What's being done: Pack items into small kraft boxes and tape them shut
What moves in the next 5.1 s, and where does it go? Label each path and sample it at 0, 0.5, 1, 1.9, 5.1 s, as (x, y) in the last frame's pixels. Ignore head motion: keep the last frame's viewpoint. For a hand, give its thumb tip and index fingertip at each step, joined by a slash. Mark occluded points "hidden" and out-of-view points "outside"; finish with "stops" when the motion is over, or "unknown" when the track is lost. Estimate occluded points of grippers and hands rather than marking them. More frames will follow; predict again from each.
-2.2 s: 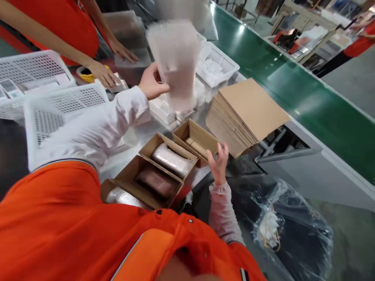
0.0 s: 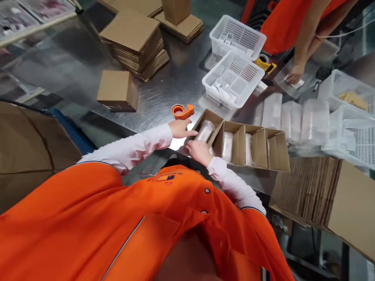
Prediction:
orange tape dispenser: (182, 112) (183, 113) (169, 141) hidden (136, 135)
small kraft box: (204, 133) (194, 134) (196, 133) (179, 126) (131, 92)
left hand: (193, 132)/(189, 122) (181, 122)/(188, 114) (175, 133)/(176, 118) unknown
right hand: (186, 146)/(187, 148) (176, 130)/(192, 119) (181, 130)/(201, 123) (156, 134)/(163, 118) (139, 100)/(139, 89)

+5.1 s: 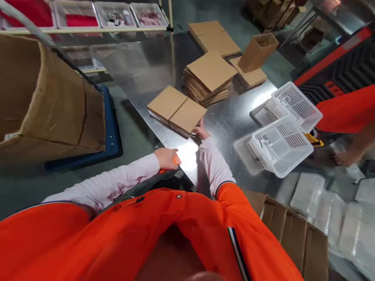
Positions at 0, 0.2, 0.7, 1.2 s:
orange tape dispenser: (175, 160) (180, 162) (207, 166) (200, 173)
small kraft box: (187, 118) (172, 109) stops
small kraft box: (261, 212) (261, 212) (240, 191) (225, 179)
left hand: (178, 166)/(178, 149) (180, 170)/(183, 157) (198, 170)/(218, 165) (193, 176)/(212, 170)
right hand: (191, 128)/(194, 116) (198, 136)/(201, 126) (226, 191)/(224, 189) (237, 178)/(244, 183)

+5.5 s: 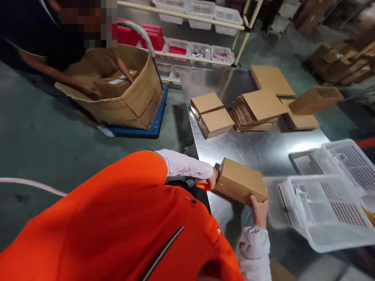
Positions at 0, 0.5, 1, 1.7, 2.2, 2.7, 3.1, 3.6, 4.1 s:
orange tape dispenser: hidden (186, 170) (223, 192) (227, 200) (229, 206) (233, 198) (237, 191) (271, 213) (314, 240)
small kraft box: (240, 182) (221, 132) (217, 126) stops
small kraft box: hidden hidden hidden (265, 234) (263, 231) (266, 239) (265, 237) (255, 225) (262, 236)
right hand: (250, 196)/(262, 187) (221, 136)/(221, 139) unknown

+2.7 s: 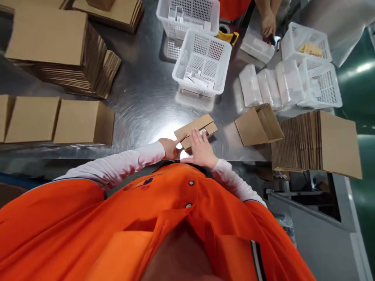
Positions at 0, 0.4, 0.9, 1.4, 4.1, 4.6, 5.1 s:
orange tape dispenser: (167, 142) (159, 138) (185, 116) (210, 95) (169, 157) (132, 175) (165, 152)
small kraft box: (196, 132) (197, 130) (191, 131) (195, 131) (192, 134) (109, 123) (108, 122)
left hand: (174, 158)/(183, 135) (166, 145)/(169, 132) unknown
right hand: (180, 152)/(188, 132) (174, 142)/(178, 126) (167, 146)/(173, 125) (175, 138)/(176, 125) (196, 123)/(200, 126) (126, 131)/(128, 122) (226, 117)/(227, 123)

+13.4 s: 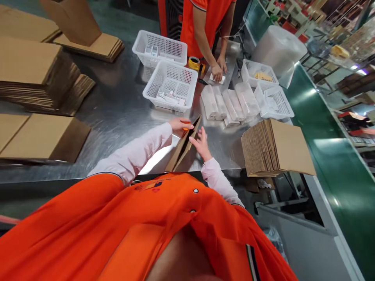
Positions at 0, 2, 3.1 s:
orange tape dispenser: (186, 127) hidden (199, 115)

